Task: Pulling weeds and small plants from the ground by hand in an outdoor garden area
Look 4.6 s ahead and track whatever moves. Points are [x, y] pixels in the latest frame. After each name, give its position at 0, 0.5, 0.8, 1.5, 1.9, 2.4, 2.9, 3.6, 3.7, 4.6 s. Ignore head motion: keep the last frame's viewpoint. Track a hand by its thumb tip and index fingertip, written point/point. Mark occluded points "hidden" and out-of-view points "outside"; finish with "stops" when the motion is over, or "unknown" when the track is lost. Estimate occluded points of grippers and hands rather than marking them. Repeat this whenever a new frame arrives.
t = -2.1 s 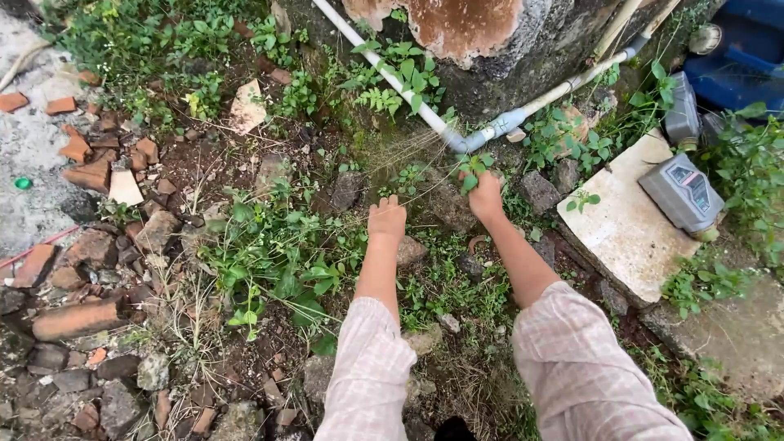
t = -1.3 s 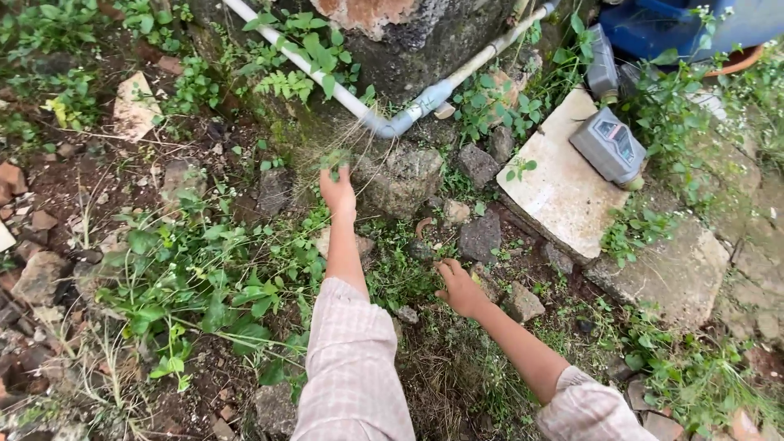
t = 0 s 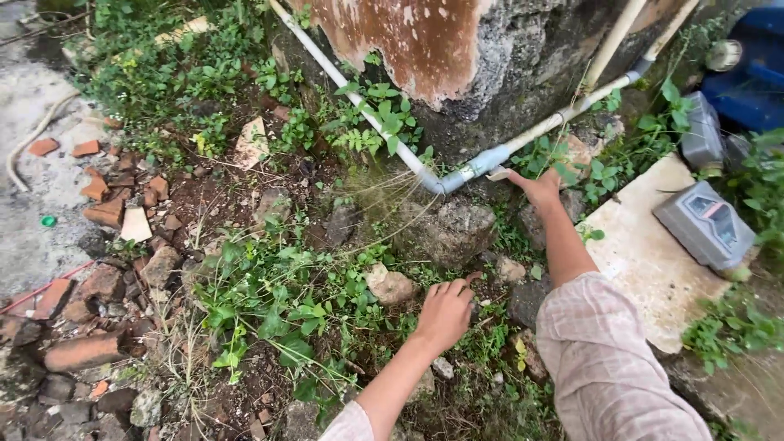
broad-leaved weed: [539, 157] [550, 160] [535, 175] hidden hidden hidden hidden hidden hidden hidden
small bushy weed: [710, 339] [710, 339] [710, 339] [710, 339] [710, 339] [710, 339] [709, 326] [651, 347] [633, 383] hidden
left hand: [471, 306]/[470, 298] [472, 307]/[475, 303] [482, 314]/[483, 308] [491, 288]/[499, 267] [521, 293]/[522, 258] [617, 370]/[626, 332] [653, 407]/[649, 380] [615, 344]/[614, 311] [619, 353]/[618, 319] outside/[696, 433]
right hand: [507, 169]/[550, 170] [548, 165]/[535, 179] [531, 183]/[520, 198] [453, 345]/[468, 329] [492, 373]/[500, 325] [732, 392]/[766, 348] [683, 350]/[690, 344] [627, 356]/[671, 336] [618, 394]/[664, 355] outside

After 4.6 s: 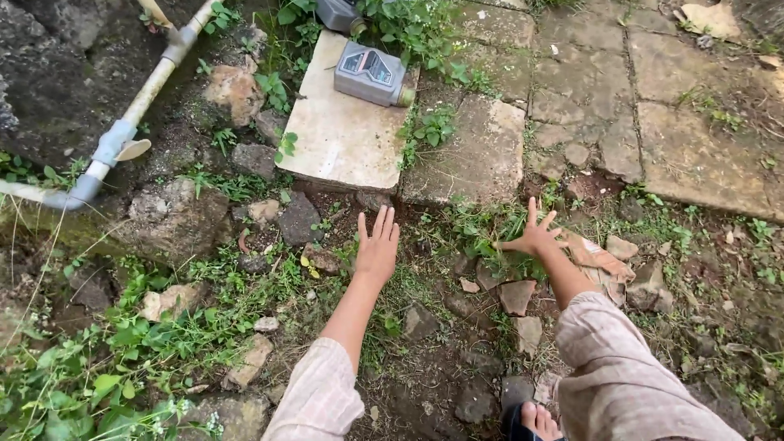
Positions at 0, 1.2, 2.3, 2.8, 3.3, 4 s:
large grassy weed clump: [505, 229] [203, 305] [222, 318] stops
green leafy weed: [472, 224] [472, 224] [289, 258] hidden hidden hidden
left hand: [386, 251]/[396, 225] [278, 157]/[276, 141] [236, 213]/[227, 197] [315, 255]/[316, 247] [331, 276]/[330, 282] [358, 317]/[364, 291]
right hand: [489, 249]/[534, 199] [311, 263]/[297, 222] [300, 264]/[305, 216] [362, 273]/[383, 251] [414, 233]/[417, 235] [367, 313]/[380, 296]

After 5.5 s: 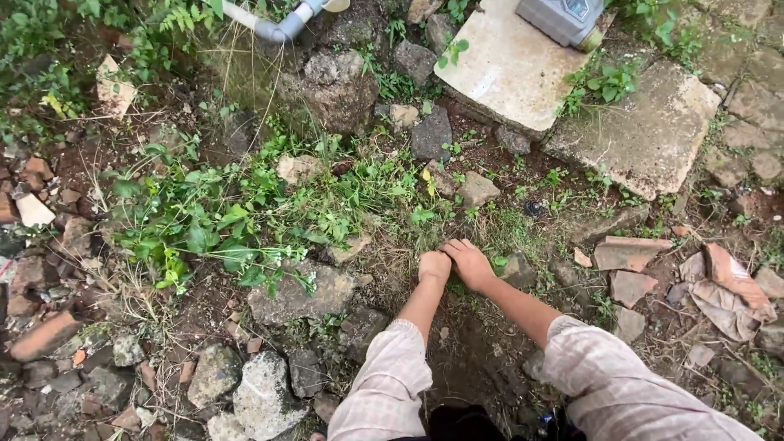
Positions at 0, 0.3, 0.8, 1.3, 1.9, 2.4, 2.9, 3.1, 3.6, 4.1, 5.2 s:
green grass tuft: [453, 277] [447, 282] [369, 156] hidden hidden hidden hidden hidden hidden hidden hidden
left hand: [442, 259]/[442, 263] [438, 268]/[437, 272] [321, 165]/[318, 112] [443, 265]/[429, 237] [414, 253]/[412, 258] [358, 195]/[359, 206] [412, 214]/[424, 194] [412, 209]/[420, 204] [375, 187]/[379, 176] [423, 196]/[422, 195] [401, 208]/[400, 203]
right hand: [455, 259]/[443, 251] [447, 266]/[441, 262] [401, 194]/[409, 150] [465, 273]/[478, 282] [410, 184]/[425, 171] [432, 225]/[421, 213] [435, 243]/[431, 244] [438, 215]/[429, 210] [442, 195]/[445, 186] [440, 204]/[443, 204] [451, 221]/[470, 211]

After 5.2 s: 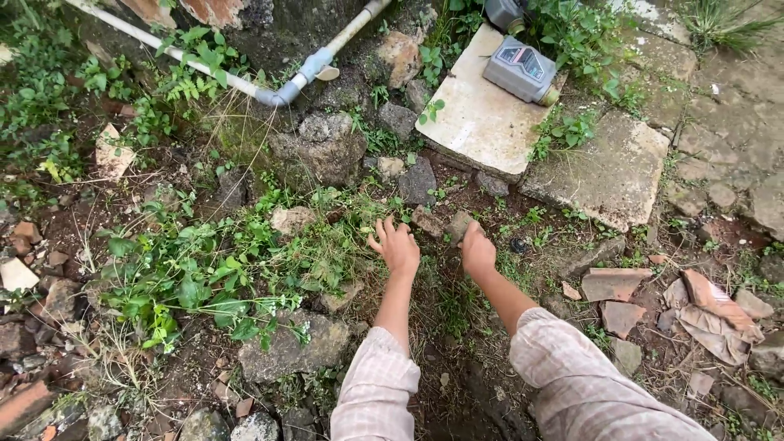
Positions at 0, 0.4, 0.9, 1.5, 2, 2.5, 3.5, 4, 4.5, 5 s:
left hand: [410, 236]/[409, 231] [431, 235]/[430, 233] [446, 247]/[446, 244] [438, 277]/[437, 269] [427, 234]/[427, 232] [335, 272]/[338, 267] [334, 262]/[337, 260] [210, 228]/[211, 217] [205, 229]/[193, 215] [254, 249]/[252, 235]
right hand: [457, 246]/[475, 235] [469, 241]/[467, 241] [516, 226]/[520, 215] [521, 228]/[521, 229] [421, 216]/[418, 214] [377, 247]/[369, 228] [337, 277]/[332, 268] [243, 264]/[234, 251] [258, 149]/[256, 120] [220, 129]/[218, 96]

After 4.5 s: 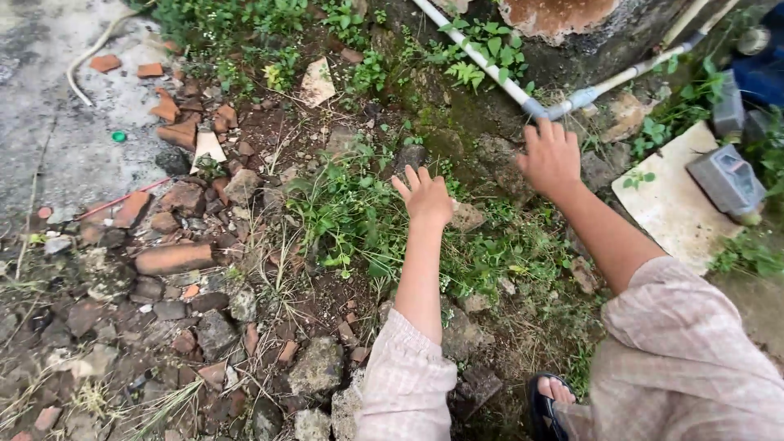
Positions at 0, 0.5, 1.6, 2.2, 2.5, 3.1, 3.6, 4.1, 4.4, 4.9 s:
light green fern sprig: [466, 75] [466, 75] [427, 110] hidden hidden hidden hidden hidden hidden hidden
left hand: [451, 202]/[438, 185] [457, 234]/[457, 220] [437, 123]/[436, 111] [432, 145]/[432, 131] [426, 155]/[424, 142] [430, 163]/[426, 152] [412, 180]/[408, 165] [411, 180]/[407, 172] [418, 180]/[413, 175] [419, 196]/[410, 184]
right hand: [516, 155]/[529, 131] [466, 118]/[477, 90] [439, 131]/[433, 132] [489, 57]/[493, 39] [499, 64]/[498, 68] [463, 90]/[467, 52] [460, 43]/[467, 16] [474, 36]/[473, 28] [393, 76]/[389, 67] [450, 71]/[433, 54]

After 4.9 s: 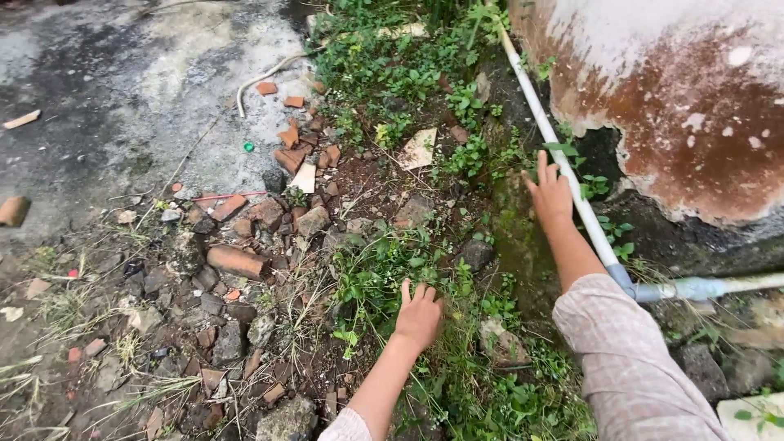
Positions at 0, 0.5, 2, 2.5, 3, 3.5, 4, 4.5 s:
left hand: [441, 325]/[438, 306] [421, 335]/[424, 324] [433, 340]/[441, 329] [468, 382]/[469, 366] outside outside outside outside
right hand: [540, 198]/[526, 174] [538, 191]/[552, 192] [499, 270]/[491, 259] [508, 353]/[510, 345] outside outside [724, 410]/[742, 403] [734, 430]/[725, 432]

